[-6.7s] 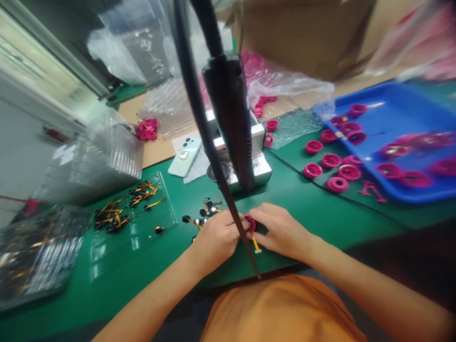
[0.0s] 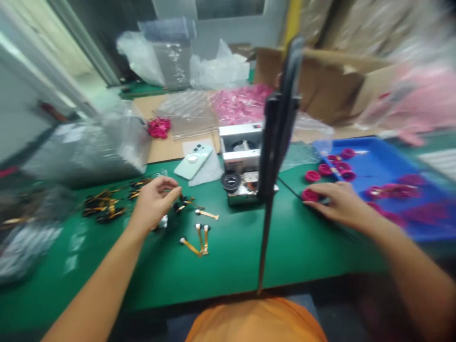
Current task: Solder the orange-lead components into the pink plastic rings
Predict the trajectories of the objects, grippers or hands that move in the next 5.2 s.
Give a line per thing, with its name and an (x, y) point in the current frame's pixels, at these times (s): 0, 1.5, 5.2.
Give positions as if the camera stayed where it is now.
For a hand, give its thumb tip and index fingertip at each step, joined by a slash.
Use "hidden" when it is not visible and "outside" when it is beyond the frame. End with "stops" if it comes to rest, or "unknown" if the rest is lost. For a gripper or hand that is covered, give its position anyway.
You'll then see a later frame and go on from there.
pink plastic ring: (309, 197) (251, 223) (245, 228)
orange-lead component: hidden (231, 246) (253, 234)
right hand: (305, 197)/(306, 198) (247, 228)/(249, 225) (241, 168)/(261, 186)

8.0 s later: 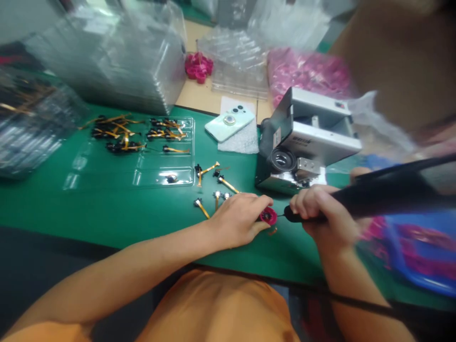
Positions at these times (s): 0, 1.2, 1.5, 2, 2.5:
black electric screwdriver: (381, 192) (349, 196) (349, 198) (349, 199) (415, 148)
left hand: (269, 225)/(271, 208) (267, 211)/(277, 198) (259, 204)/(272, 197) (267, 228)/(266, 208) (247, 210)/(253, 200)

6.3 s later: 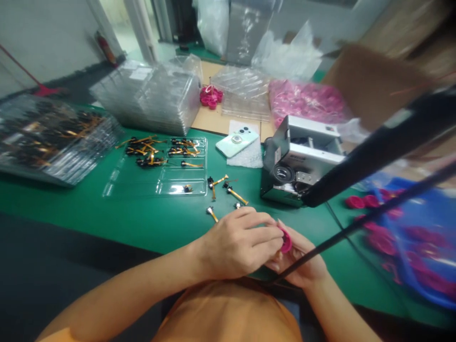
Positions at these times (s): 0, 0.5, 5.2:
pink plastic ring: (284, 240) (298, 240) (276, 225)
orange-lead component: (277, 253) (296, 260) (281, 233)
left hand: (277, 247)/(283, 248) (294, 247)/(306, 246) (278, 233)/(280, 213)

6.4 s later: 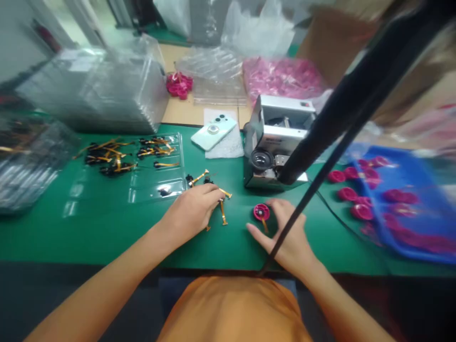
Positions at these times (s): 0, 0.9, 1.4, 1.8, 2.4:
pink plastic ring: hidden (337, 201) (261, 223) (269, 226) (260, 220)
orange-lead component: (223, 213) (223, 192) (258, 224) (258, 226) hidden
left hand: (217, 199)/(224, 201) (228, 203)/(228, 203) (259, 224)/(265, 225) (265, 223)/(269, 230) (261, 230)/(265, 225)
right hand: (255, 217)/(263, 209) (326, 202)/(333, 201) (247, 228)/(258, 224) (247, 232)/(263, 229) (305, 181)/(329, 151)

